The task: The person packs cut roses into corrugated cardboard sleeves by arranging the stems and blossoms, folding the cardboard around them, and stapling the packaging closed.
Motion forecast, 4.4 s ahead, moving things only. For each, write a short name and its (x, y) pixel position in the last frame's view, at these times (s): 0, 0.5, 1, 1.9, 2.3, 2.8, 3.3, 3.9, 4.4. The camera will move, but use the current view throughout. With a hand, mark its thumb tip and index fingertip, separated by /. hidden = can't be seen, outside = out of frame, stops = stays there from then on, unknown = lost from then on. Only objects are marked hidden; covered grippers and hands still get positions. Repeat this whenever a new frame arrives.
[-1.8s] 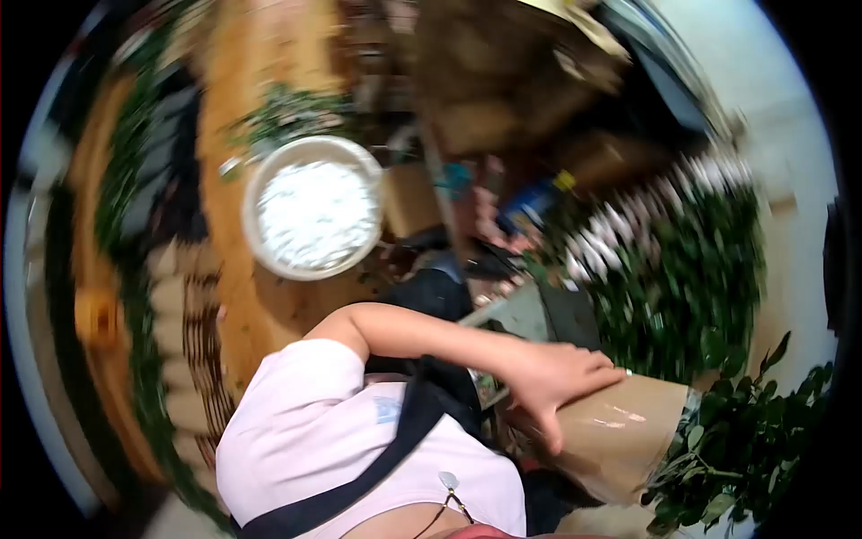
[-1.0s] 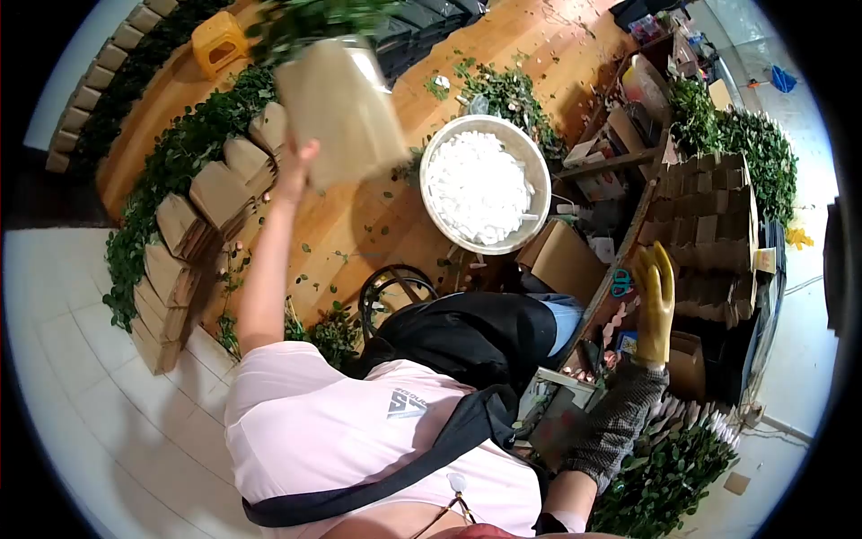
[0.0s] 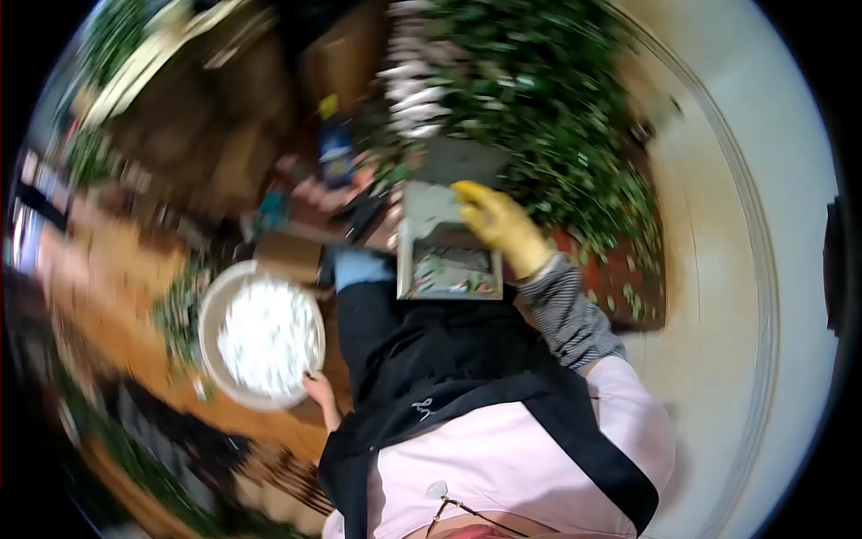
long corrugated cardboard sheet: (287, 256) (287, 256) (287, 256) (443, 433) (438, 377) (390, 368) (466, 58) (446, 133) (482, 203)
left hand: (314, 370)/(301, 369) (315, 235)/(315, 240) (269, 279)/(270, 279) (435, 452)/(433, 455) (375, 386)/(405, 359) (267, 370)/(254, 348) (331, 140)/(362, 107) (387, 178)/(380, 182) (453, 240)/(442, 208)
right hand: (464, 212)/(461, 186) (464, 199)/(464, 170) (472, 189)/(472, 161) (450, 442)/(401, 399) (532, 381)/(525, 378) (471, 353)/(446, 341) (553, 103)/(534, 88) (482, 140)/(481, 136) (455, 145)/(444, 125)

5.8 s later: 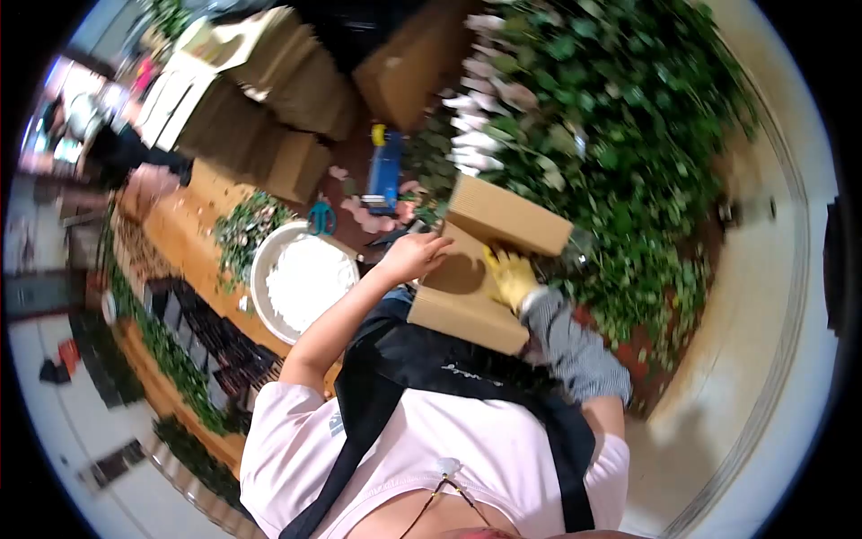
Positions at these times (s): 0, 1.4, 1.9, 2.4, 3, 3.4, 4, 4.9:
long corrugated cardboard sheet: (469, 269) (481, 296) (482, 289) (502, 258) (497, 276) (503, 264) stops
long-stemmed pink rose: hidden hidden hidden hidden (638, 238) (524, 320) (515, 314) (502, 300)
long-stemmed pink rose: hidden hidden hidden hidden hidden hidden (591, 273) (522, 295)
left hand: (442, 261)/(446, 244) (452, 258)/(445, 254) (456, 270)/(455, 258) (461, 277)/(460, 266) (461, 275)/(461, 264) (449, 286)/(455, 277) (452, 287)/(456, 282) (456, 283)/(467, 263)
right hand: (488, 292)/(485, 249) (487, 280)/(488, 256) (477, 272)/(472, 250) (548, 306)/(543, 273) (673, 305)/(679, 297) (560, 331)/(561, 323) (604, 287)/(612, 278) (524, 292)/(524, 287)

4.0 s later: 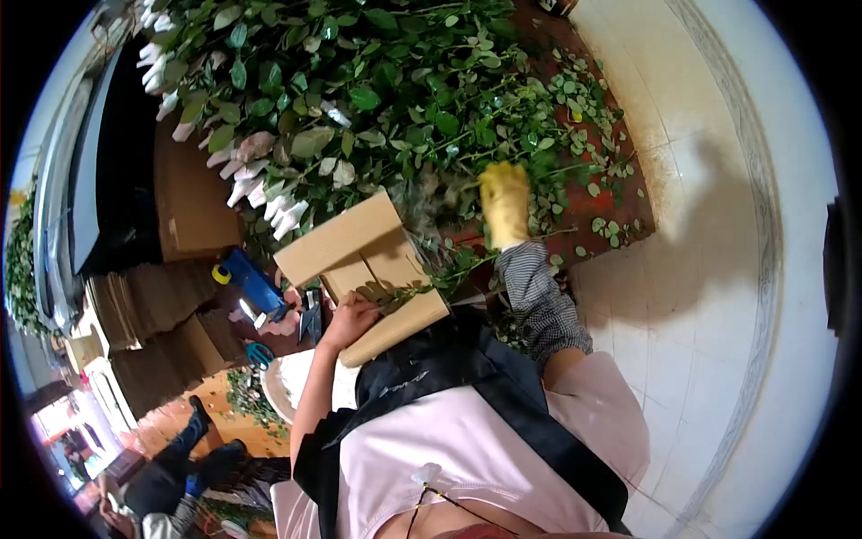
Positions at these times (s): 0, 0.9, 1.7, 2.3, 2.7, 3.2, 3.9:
long-stemmed pink rose: (442, 280) (418, 284) (439, 284) (444, 280) stops
long-stemmed pink rose: (465, 189) (430, 263) (430, 199) hidden hidden hidden hidden
long-stemmed pink rose: hidden hidden hidden (397, 129) (397, 116) (373, 79) (459, 247)
left hand: (373, 314)/(374, 306) (371, 310)/(362, 290) (375, 311)/(366, 295) (375, 312)/(367, 296) (376, 313)/(366, 296) (375, 313)/(365, 297) (370, 312)/(361, 289)
right hand: (488, 186)/(486, 172) (431, 258)/(427, 254) (491, 192)/(474, 181) (435, 123)/(428, 116) (460, 82)/(457, 71) (536, 42)/(528, 22) (524, 238)/(522, 228)

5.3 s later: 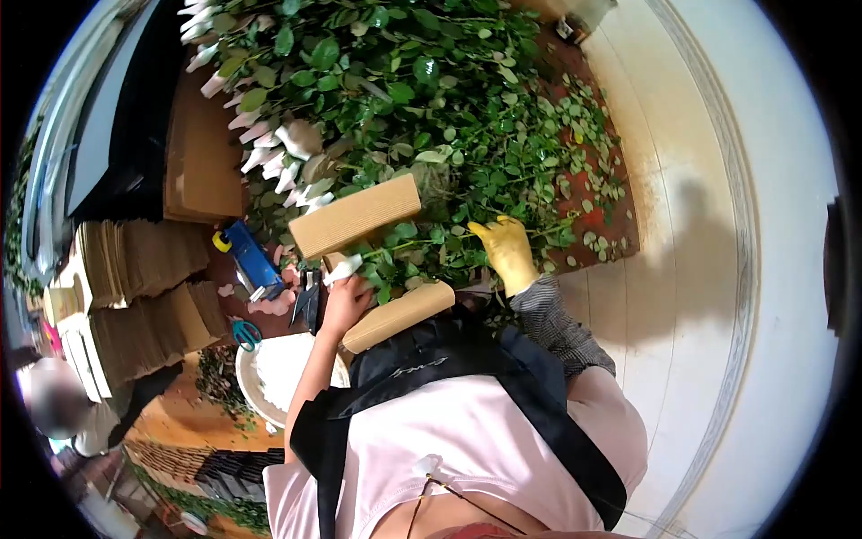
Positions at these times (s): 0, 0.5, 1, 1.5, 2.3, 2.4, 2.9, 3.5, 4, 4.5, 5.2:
long-stemmed pink rose: hidden hidden (468, 86) (433, 243) hidden hidden hidden hidden hidden hidden hidden
long-stemmed pink rose: hidden hidden hidden hidden (395, 160) (394, 163) (372, 99) (399, 214) (425, 237) (423, 234) hidden
left hand: (369, 292)/(364, 282) (370, 289)/(367, 274) (369, 292)/(365, 278) (369, 293)/(358, 267) (369, 292)/(364, 265) (369, 292)/(364, 266) (369, 292)/(364, 268) (368, 291)/(361, 264) (366, 291)/(356, 270) (359, 298)/(353, 276) (327, 302)/(329, 305)
right hand: (490, 235)/(472, 223) (462, 214)/(463, 182) (545, 155)/(547, 136) (490, 226)/(482, 219) (428, 162)/(425, 144) (424, 169)/(421, 152) (410, 96)/(408, 86) (511, 179)/(482, 168) (464, 226)/(467, 223) (469, 225)/(464, 214) (399, 286)/(398, 284)

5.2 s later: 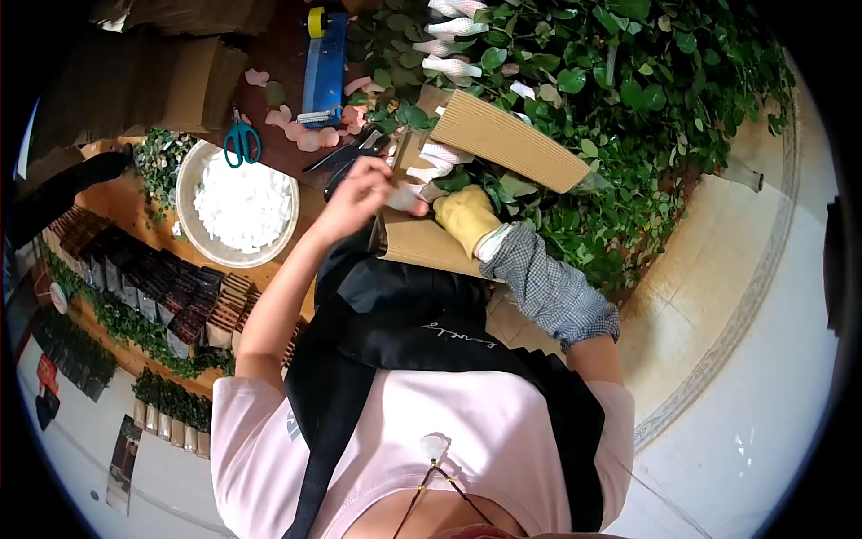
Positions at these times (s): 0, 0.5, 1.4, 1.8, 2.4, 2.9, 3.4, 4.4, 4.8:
bunch of white foam bud nets: (401, 197) (361, 170) (402, 159) (416, 158) hidden hidden hidden hidden hidden
left hand: (386, 188)/(384, 191) (370, 166)/(372, 159) (402, 157)/(398, 157) (423, 157)/(410, 158) (392, 224)/(393, 224) (443, 229)/(439, 230) (444, 221)/(430, 205) (447, 221)/(441, 199) (453, 238)/(441, 219)
right hand: (452, 219)/(451, 215) (442, 208)/(454, 199) (451, 177)/(470, 175) (455, 161)/(465, 147) (445, 184)/(456, 163) (429, 186)/(442, 156) (455, 185)/(450, 168) (436, 176)/(448, 160) (460, 189)/(463, 165)

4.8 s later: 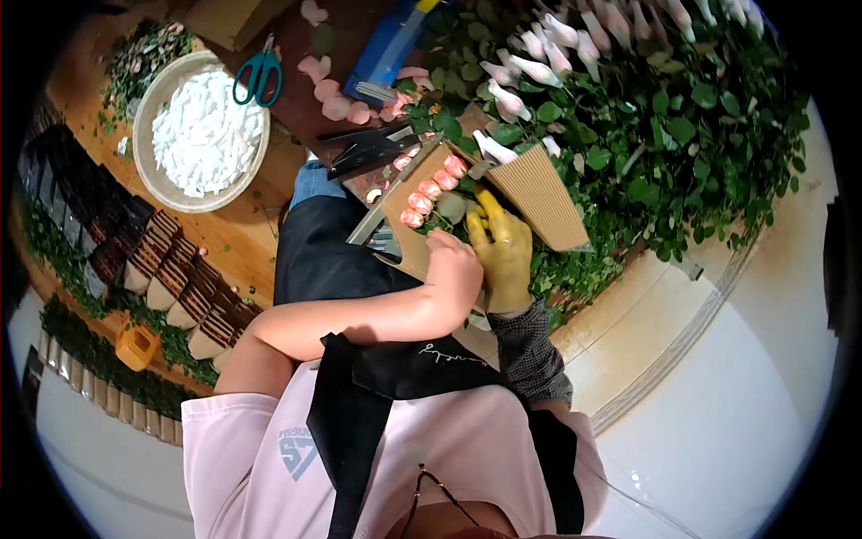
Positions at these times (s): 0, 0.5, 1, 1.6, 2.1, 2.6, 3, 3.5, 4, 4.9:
long corrugated cardboard sheet: hidden hidden hidden hidden outside hidden (628, 219) (536, 163) (538, 160) (518, 166)
small cardboard insert: hidden hidden hidden hidden outside outside outside outside outside (431, 191)
left hand: (453, 261)/(446, 238) (436, 262)/(426, 249) (442, 235)/(430, 216) (446, 228)/(436, 203) (447, 233)/(444, 217) (452, 221)/(441, 207) (454, 204)/(447, 233) (411, 198)/(390, 191) outside (427, 187)/(407, 184)
right hand: (478, 219)/(488, 198) (422, 228)/(441, 223) (465, 196)/(471, 189) (454, 199)/(456, 181) (574, 32)/outside (714, 196)/(735, 157) (483, 266)/(484, 251) (446, 245)/(470, 194) (439, 234)/(460, 183) (459, 221)/(469, 192)

